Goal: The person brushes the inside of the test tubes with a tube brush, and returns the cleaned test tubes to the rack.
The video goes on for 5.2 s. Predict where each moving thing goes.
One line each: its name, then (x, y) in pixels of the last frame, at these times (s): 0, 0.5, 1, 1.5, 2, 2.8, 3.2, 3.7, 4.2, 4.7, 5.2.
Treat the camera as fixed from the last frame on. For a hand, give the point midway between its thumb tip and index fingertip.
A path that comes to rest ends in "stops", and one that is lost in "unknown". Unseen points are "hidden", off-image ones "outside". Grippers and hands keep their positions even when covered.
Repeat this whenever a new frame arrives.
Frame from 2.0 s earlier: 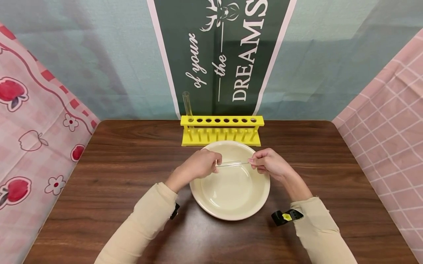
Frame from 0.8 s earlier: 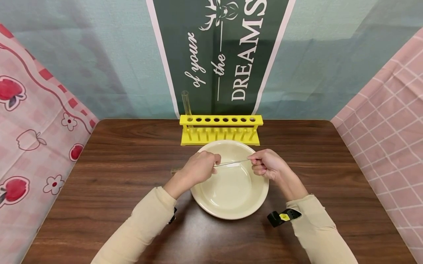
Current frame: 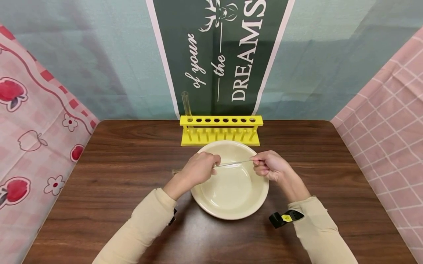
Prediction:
clear glass test tube: (206, 169) (206, 169) (205, 169) (196, 168) (190, 170) (184, 171) (183, 171) (183, 169) (189, 169) (195, 166) (198, 166)
wire-handled tube brush: (221, 165) (222, 165) (222, 166) (240, 159) (241, 162) (242, 164) (240, 164) (237, 163) (229, 164) (219, 166) (213, 166)
left hand: (221, 170) (221, 171) (220, 172) (207, 172) (200, 171) (195, 175) (194, 175) (193, 172) (200, 174) (207, 171) (211, 170)
right hand: (259, 161) (259, 161) (259, 161) (284, 155) (287, 158) (284, 166) (282, 167) (280, 167) (270, 167) (258, 168) (251, 169)

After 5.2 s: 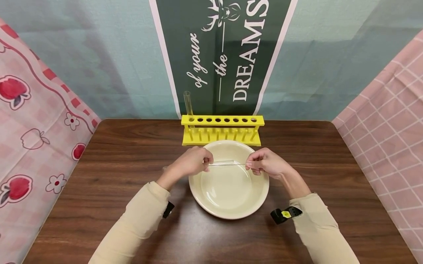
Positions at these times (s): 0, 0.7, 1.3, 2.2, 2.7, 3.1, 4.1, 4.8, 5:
clear glass test tube: (200, 165) (198, 165) (201, 166) (201, 168) (191, 168) (192, 168) (178, 170) stops
wire-handled tube brush: (214, 165) (210, 164) (213, 165) (216, 165) (227, 162) (236, 159) (246, 161) (244, 164) (241, 163)
left hand: (212, 170) (212, 165) (214, 167) (213, 171) (204, 170) (205, 171) (193, 175) stops
right hand: (252, 169) (247, 167) (248, 162) (253, 159) unknown

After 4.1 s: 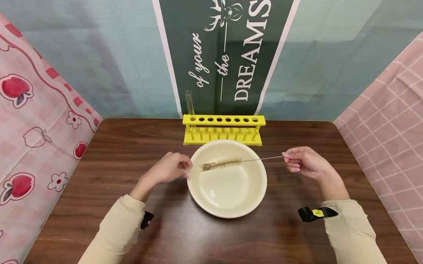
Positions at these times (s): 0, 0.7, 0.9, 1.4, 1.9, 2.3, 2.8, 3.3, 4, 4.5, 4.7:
clear glass test tube: (179, 169) (179, 170) (180, 170) (188, 169) (194, 166) (198, 165) (199, 166) (201, 167) stops
wire-handled tube brush: (247, 161) (245, 164) (242, 163) (231, 162) (218, 164) (212, 165) (210, 166) (212, 167) (215, 167) (217, 166) (219, 165)
left hand: (194, 174) (192, 176) (194, 176) (197, 172) (205, 170) (208, 171) (209, 171) (212, 172) stops
right hand: (291, 159) (288, 166) (284, 165) (272, 163) (257, 164) (249, 167) (246, 167) (248, 164) (250, 160) (253, 159) (255, 159)

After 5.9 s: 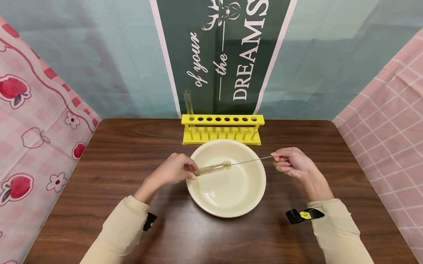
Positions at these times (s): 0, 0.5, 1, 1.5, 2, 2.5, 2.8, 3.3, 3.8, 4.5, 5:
clear glass test tube: (190, 174) (183, 173) (182, 173) (176, 174) (172, 174) (179, 172) (180, 172) (186, 170) (190, 170) (198, 170) (198, 170)
wire-handled tube brush: (239, 163) (242, 164) (243, 165) (247, 165) (248, 165) (242, 167) (237, 167) (233, 165) (228, 166) (212, 168) (211, 169)
left hand: (199, 177) (193, 177) (192, 177) (191, 177) (188, 178) (190, 175) (191, 175) (196, 173) (202, 172) (208, 175) (209, 174)
right hand: (283, 157) (285, 162) (288, 166) (291, 166) (293, 167) (285, 168) (279, 168) (273, 168) (267, 168) (251, 170) (248, 171)

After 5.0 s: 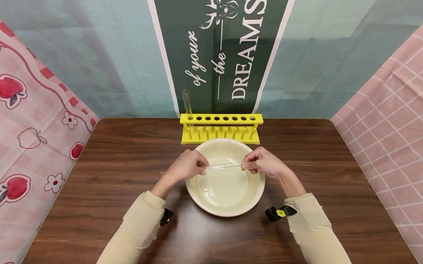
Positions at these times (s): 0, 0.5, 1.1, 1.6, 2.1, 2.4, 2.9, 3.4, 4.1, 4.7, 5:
wire-handled tube brush: (210, 168) (210, 169) (211, 169) (212, 170) (214, 170) (215, 171) (215, 171) (214, 169) (215, 170) stops
right hand: (247, 170) (248, 171) (248, 169) (249, 169) (251, 169) (252, 170) (253, 169) (252, 167) (255, 163) stops

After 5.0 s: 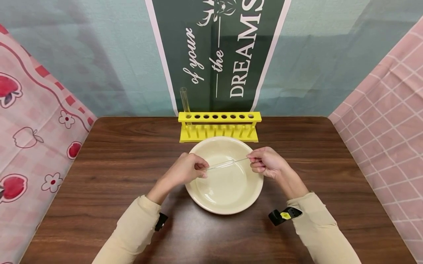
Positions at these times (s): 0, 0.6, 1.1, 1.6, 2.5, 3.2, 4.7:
clear glass test tube: (199, 171) (196, 171) (191, 173) (189, 175) (182, 175) (169, 175) (176, 131)
wire-handled tube brush: (217, 166) (221, 165) (227, 164) (231, 163) (240, 161) (246, 160) (239, 166)
left hand: (212, 174) (210, 174) (205, 174) (202, 176) (191, 178) (180, 176) (181, 130)
right hand: (254, 158) (259, 157) (268, 157) (272, 156) (284, 155) (294, 154) (277, 160)

